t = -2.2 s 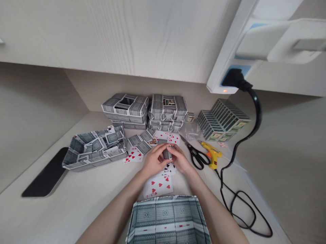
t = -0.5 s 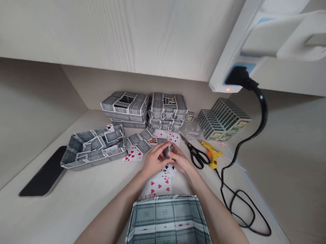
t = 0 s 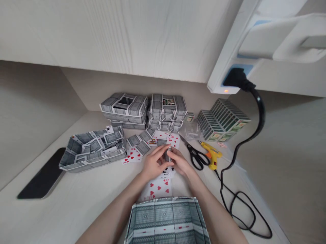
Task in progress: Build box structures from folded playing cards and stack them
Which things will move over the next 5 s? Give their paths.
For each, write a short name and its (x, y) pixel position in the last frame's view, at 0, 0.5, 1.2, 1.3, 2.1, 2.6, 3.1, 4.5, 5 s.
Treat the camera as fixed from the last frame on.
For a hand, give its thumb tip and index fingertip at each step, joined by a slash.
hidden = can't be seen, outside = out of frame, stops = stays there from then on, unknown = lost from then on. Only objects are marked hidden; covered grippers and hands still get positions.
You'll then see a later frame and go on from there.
folded gray playing card: (167, 155) (169, 153) (170, 147) (171, 147) (165, 148) (164, 147) (165, 149) (165, 148) (163, 151)
left hand: (172, 164)/(170, 146) (171, 163)/(171, 147) (166, 152)/(165, 144) (167, 152)/(165, 143) (162, 155)/(163, 142) (160, 155)/(163, 142) (160, 156)/(164, 143) (164, 155)/(164, 143) (162, 150)/(162, 150)
right hand: (167, 152)/(164, 150) (167, 153)/(168, 146) (164, 155)/(172, 140) (164, 154)/(174, 139) (169, 149)/(169, 146) (168, 149)/(169, 147) (168, 150)/(170, 152) (167, 152)/(169, 148) (167, 154)/(163, 149)

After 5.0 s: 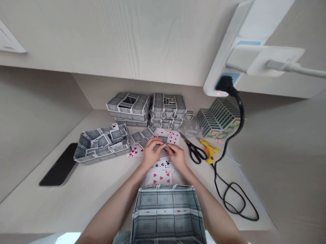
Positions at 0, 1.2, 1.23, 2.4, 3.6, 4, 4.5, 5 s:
folded gray playing card: (164, 147) (164, 148) (164, 148) (163, 147) (160, 147) (159, 145) stops
left hand: (163, 146)/(163, 145) (164, 151)/(161, 148) (164, 151)/(161, 148) (164, 148)/(161, 146) (156, 142)/(155, 148) (154, 141)/(155, 146) (154, 141)/(154, 142) (154, 141)/(154, 142)
right hand: (167, 149)/(164, 145) (167, 148)/(169, 150) (168, 147)/(169, 150) (166, 149)/(165, 147) (168, 149)/(174, 138) (178, 143)/(175, 141) (177, 141)/(177, 143) (175, 142)/(173, 142)

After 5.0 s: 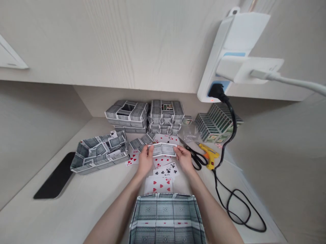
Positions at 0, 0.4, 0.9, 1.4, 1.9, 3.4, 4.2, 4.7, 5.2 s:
folded gray playing card: (157, 150) (158, 152) (160, 153) (160, 154) (147, 146) (149, 148) (153, 151) (156, 153) (157, 154)
folded gray playing card: (163, 146) (163, 146) (163, 146) (163, 146) (163, 146) (170, 149) (172, 152) (172, 155) (172, 158)
flat gray-backed playing card: (169, 150) (167, 152) (165, 153) (163, 154) (154, 143) (154, 146) (159, 151) (162, 154) (164, 156)
left hand: (153, 147)/(154, 148) (153, 148)/(154, 149) (155, 149)/(156, 149) (156, 149)/(157, 149) (147, 144)/(147, 146) (147, 144)/(145, 144) (154, 148)/(152, 149) (156, 149)/(154, 149) (157, 150)/(156, 150)
right hand: (174, 148)/(172, 148) (174, 149)/(171, 149) (172, 150)/(170, 151) (170, 152)/(169, 156) (175, 147)/(171, 148) (172, 148)/(172, 150) (171, 151)/(173, 146) (169, 154)/(169, 150) (168, 156)/(169, 153)

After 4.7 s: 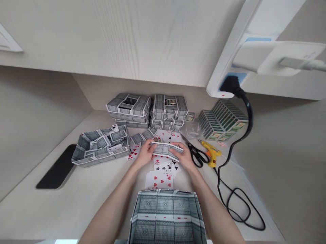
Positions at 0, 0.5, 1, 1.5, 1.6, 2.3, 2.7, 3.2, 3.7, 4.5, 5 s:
folded gray playing card: (158, 149) (160, 151) (164, 153) (168, 143) (162, 148) (163, 154) (163, 154) (163, 154) (163, 154) hidden hidden
folded gray playing card: (174, 151) (174, 154) (174, 156) (177, 150) (171, 154) (169, 159) stops
flat gray-backed playing card: (164, 150) (166, 152) (169, 154) (172, 146) (167, 151) (167, 157) stops
folded gray playing card: hidden hidden (146, 146) (147, 144) (148, 145) (153, 145) (154, 147) (158, 150) (159, 150) (162, 153) (162, 155)
flat gray-backed playing card: hidden hidden (174, 138) (174, 138) (174, 138) (174, 138) (172, 141) (176, 136) (170, 142) (170, 148) (170, 149)
left hand: (157, 145)/(156, 145) (159, 146)/(157, 146) (165, 149)/(162, 148) (152, 147)/(149, 140) (151, 148)/(151, 140) (156, 147)/(152, 136) (157, 149)/(156, 138) (161, 152)/(161, 141) (160, 153)/(161, 139) (163, 159)/(166, 144) (163, 161)/(167, 145)
right hand: (171, 150)/(171, 146) (170, 152)/(171, 149) (171, 149)/(169, 150) (179, 144)/(177, 144) (175, 146)/(172, 148) (171, 148)/(172, 142) (169, 150)/(172, 142) (178, 144)/(177, 146) (177, 144)/(176, 143) (178, 146)/(173, 143) (178, 147)/(173, 145)

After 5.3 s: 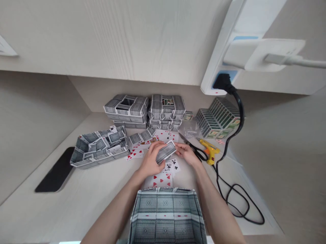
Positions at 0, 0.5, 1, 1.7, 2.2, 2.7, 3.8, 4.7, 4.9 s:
folded gray playing card: (161, 155) (162, 156) (160, 152) (164, 154) (162, 166) (169, 181) (158, 154) (154, 145) (154, 145)
flat gray-backed playing card: (168, 150) (166, 153) (165, 149) (167, 149) (162, 160) (170, 175) (158, 160) (159, 143) (159, 143)
folded gray playing card: (135, 138) (135, 138) (137, 138) (153, 142) (163, 145) (165, 147) (170, 146) (174, 143) (174, 143)
left hand: (163, 160)/(167, 145) (167, 159)/(168, 146) (153, 147)/(149, 138) (156, 148)/(154, 135) (160, 153)/(165, 144) (162, 151)/(164, 146) (159, 146)/(156, 144) (155, 142)/(152, 139) (155, 143)/(151, 140)
right hand: (175, 147)/(170, 147) (173, 147)/(169, 148) (175, 145)/(171, 145) (175, 143)/(174, 147) (168, 149)/(166, 151) (170, 148)/(167, 147) (173, 147)/(171, 147) (175, 144)/(177, 142) (176, 143)/(178, 141)

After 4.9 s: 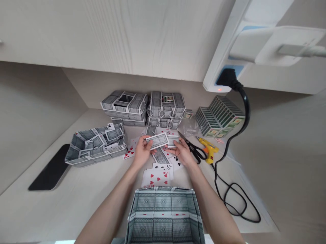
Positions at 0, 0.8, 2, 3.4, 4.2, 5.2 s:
folded gray playing card: (152, 143) (153, 143) (154, 145) (159, 147) (159, 146) (158, 152)
flat gray-backed playing card: (157, 141) (158, 141) (159, 144) (165, 145) (164, 146) (163, 157)
folded gray playing card: (173, 141) (174, 140) (174, 141) (173, 143) (171, 144) (168, 164)
left hand: (153, 141)/(150, 138) (154, 141)/(150, 138) (156, 143)/(153, 141) (163, 153)/(161, 140) (159, 146)/(161, 141) (152, 143)/(152, 136)
right hand: (174, 142)/(176, 140) (175, 141)/(178, 139) (174, 142)/(177, 138) (169, 146)/(173, 135) (168, 148)/(170, 136) (173, 143)/(172, 145)

